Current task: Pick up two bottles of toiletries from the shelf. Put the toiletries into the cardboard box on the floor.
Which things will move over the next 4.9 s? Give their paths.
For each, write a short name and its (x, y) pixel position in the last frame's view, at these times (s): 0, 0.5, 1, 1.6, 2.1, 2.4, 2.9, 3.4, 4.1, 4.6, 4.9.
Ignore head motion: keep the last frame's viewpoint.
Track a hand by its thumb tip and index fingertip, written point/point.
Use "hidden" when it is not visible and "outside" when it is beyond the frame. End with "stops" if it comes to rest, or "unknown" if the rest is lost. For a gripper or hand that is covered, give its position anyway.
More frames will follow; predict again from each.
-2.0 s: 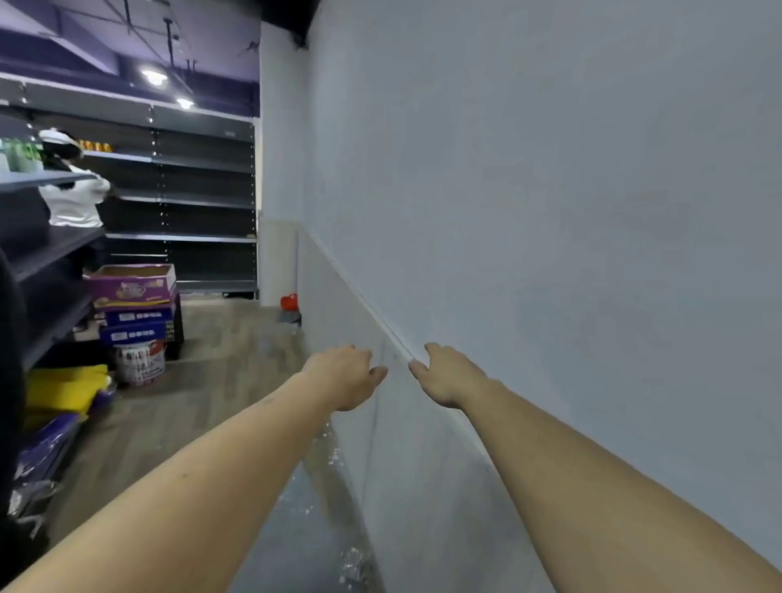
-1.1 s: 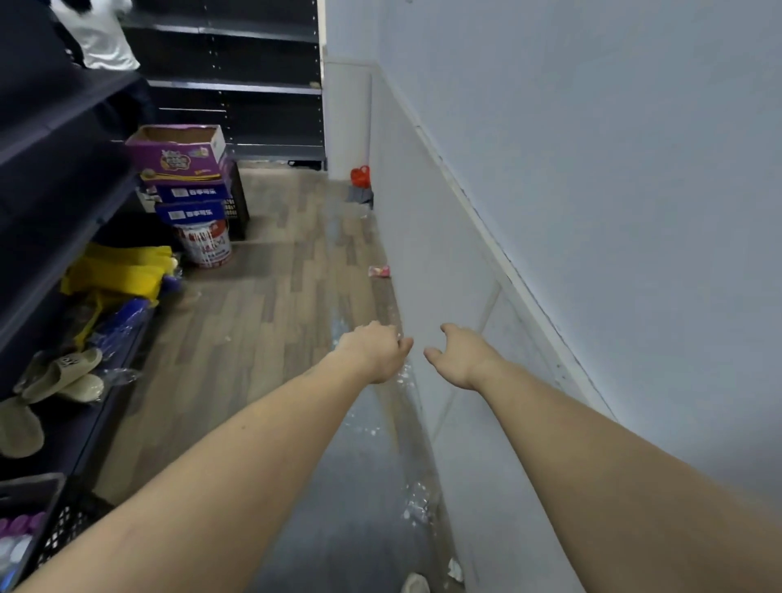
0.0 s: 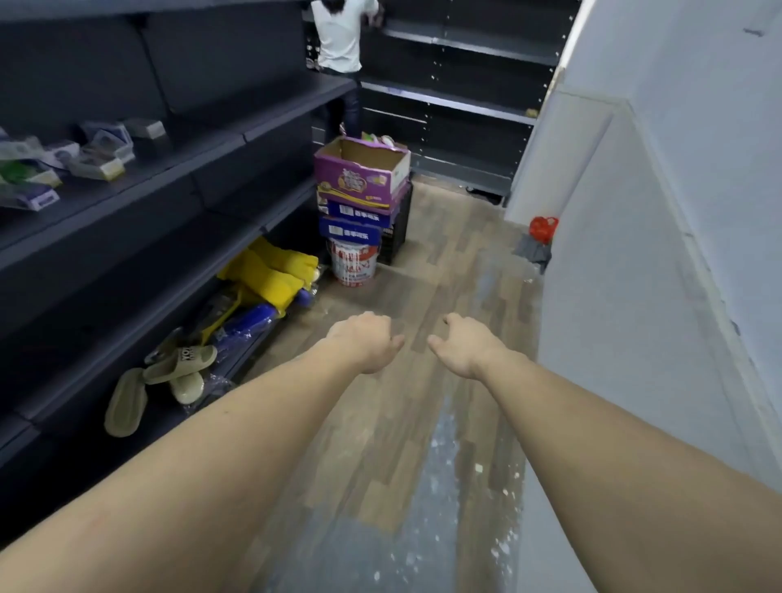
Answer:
white facial cleanser tube with pink and blue label: hidden outside outside outside outside outside outside outside (221, 111) (348, 165) (369, 187)
pale green tube with dark green top label: hidden outside outside outside outside outside outside outside (277, 117) (390, 170) (414, 199)
left hand: (400, 333)/(381, 333) (263, 218)/(246, 224) (125, 202)/(93, 210) outside outside outside outside outside (226, 127)/(196, 107) (352, 182)/(330, 163) (377, 201)/(354, 182)
right hand: (430, 332)/(448, 319) (297, 216)/(306, 206) (167, 180)/(169, 168) outside outside outside outside outside (272, 135)/(293, 141) (382, 185)/(400, 191) (403, 212)/(422, 220)

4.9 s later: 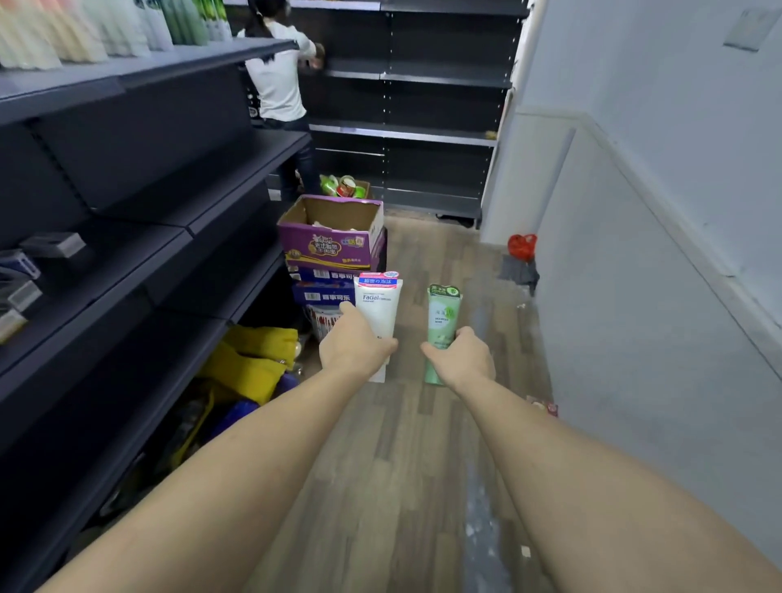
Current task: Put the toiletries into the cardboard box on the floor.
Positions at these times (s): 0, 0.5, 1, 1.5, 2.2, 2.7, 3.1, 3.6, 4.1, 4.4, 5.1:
white facial cleanser tube with pink and blue label: (376, 318) (431, 274) (445, 233) (459, 200) (448, 162) (447, 150) (419, 140) (344, 161) (331, 197) (334, 217) (309, 181)
pale green tube with dark green top label: (441, 328) (479, 290) (485, 239) (494, 199) (478, 157) (473, 145) (440, 133) (365, 146) (339, 186) (344, 208) (316, 171)
left hand: (393, 340)/(355, 317) (445, 291)/(414, 274) (457, 247)/(431, 235) (469, 211)/(447, 202) (456, 171)/(438, 165) (454, 157)/(439, 153) (429, 147)/(412, 144) (356, 165)/(341, 168) (341, 195)/(328, 205) (344, 218)/(334, 228) (320, 186)/(309, 191)
right hand: (426, 343)/(451, 344) (465, 306)/(487, 309) (472, 252)/(491, 256) (484, 213)/(498, 216) (470, 170)/(481, 172) (467, 156)/(477, 159) (435, 144)/(443, 146) (365, 159)/(369, 158) (346, 196)/(346, 195) (351, 217)/(352, 216) (325, 184)/(322, 182)

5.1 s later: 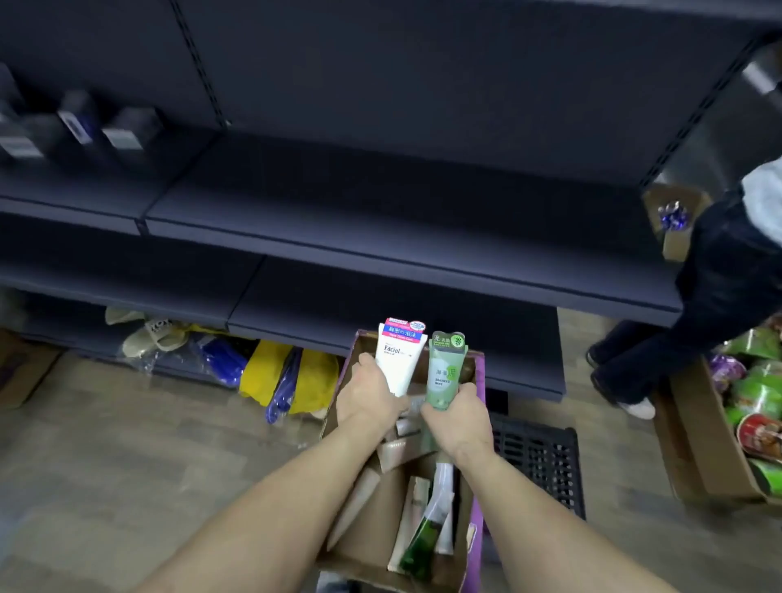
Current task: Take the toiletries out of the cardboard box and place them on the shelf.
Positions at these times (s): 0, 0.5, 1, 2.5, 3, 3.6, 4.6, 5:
white facial cleanser tube with pink and blue label: (397, 362) (396, 221) outside outside outside outside outside outside
pale green tube with dark green top label: (444, 373) (464, 244) outside outside outside outside outside outside
left hand: (408, 395)/(375, 370) (414, 269)/(368, 236) outside outside outside outside outside outside
right hand: (427, 405)/(448, 396) (434, 274)/(469, 260) outside outside outside outside outside outside

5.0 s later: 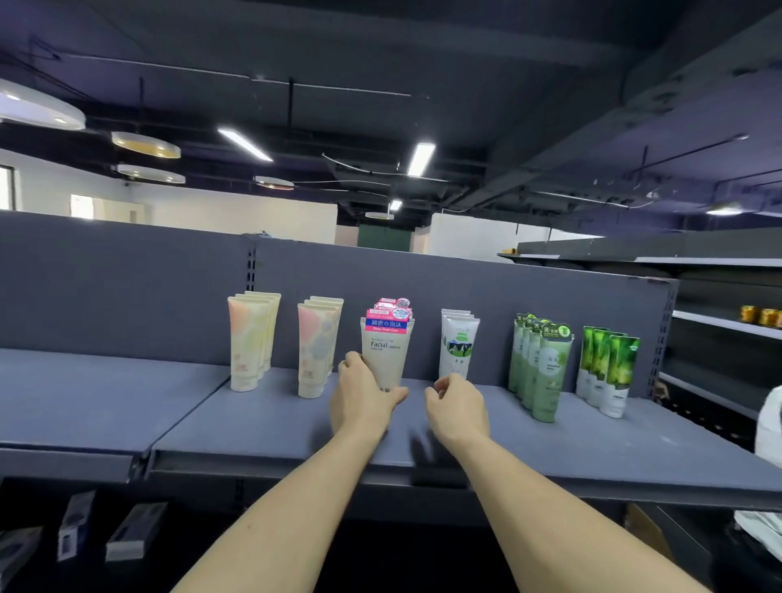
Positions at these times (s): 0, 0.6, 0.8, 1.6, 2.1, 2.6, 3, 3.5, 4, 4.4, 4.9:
left hand: (406, 388)/(365, 368) (408, 382)/(373, 362) (405, 383)/(373, 364) (410, 396)/(387, 393) (486, 504)/(476, 514) outside outside outside outside outside outside
right hand: (435, 385)/(438, 383) (435, 373)/(437, 368) (432, 374)/(434, 369) (450, 400)/(461, 395) (556, 523)/(567, 510) outside outside outside outside outside outside

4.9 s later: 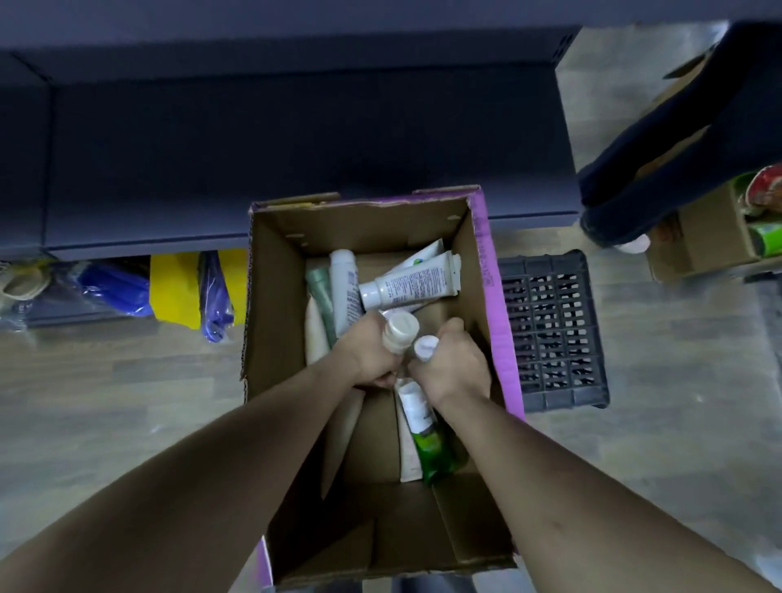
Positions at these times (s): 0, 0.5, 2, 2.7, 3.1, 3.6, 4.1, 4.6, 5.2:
cream and pink pastel tube: (396, 336) (366, 362) (280, 264) hidden hidden hidden hidden hidden hidden
bright green and white tube: (428, 357) (405, 346) (602, 319) hidden hidden hidden hidden hidden hidden
left hand: (392, 360)/(401, 345) (370, 357)/(392, 354) (366, 371)/(255, 232) (222, 268)/outside unknown
right hand: (417, 359)/(441, 338) (411, 349)/(420, 347) (624, 355)/(532, 344) unknown

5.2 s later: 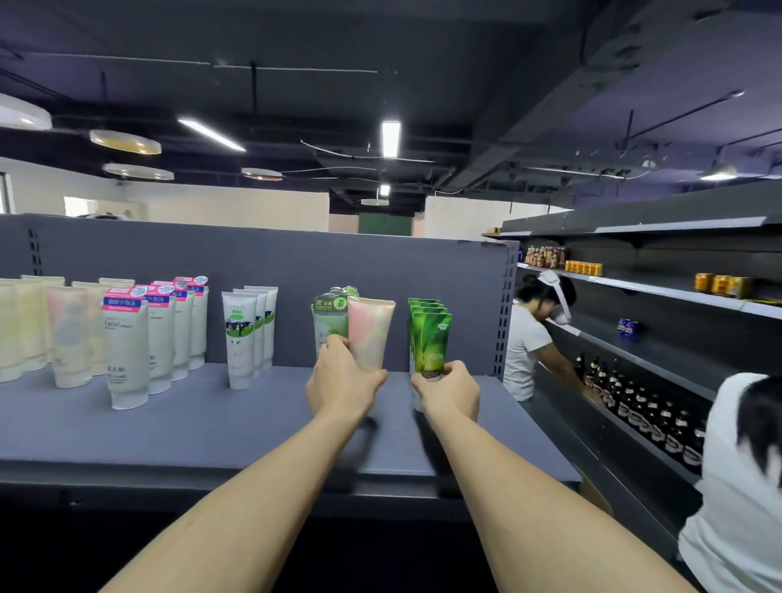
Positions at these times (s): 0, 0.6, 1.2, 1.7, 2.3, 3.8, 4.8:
cream and pink pastel tube: (368, 341) (366, 346) (276, 367) outside outside (19, 326) outside
left hand: (382, 369)/(350, 350) (382, 374)/(349, 354) (296, 401)/(264, 372) outside outside (59, 359)/(31, 337) outside
right hand: (417, 373)/(436, 374) (418, 371)/(437, 380) (341, 392)/(363, 389) (41, 454)/(96, 441) outside (75, 367)/(100, 347) outside/(7, 417)

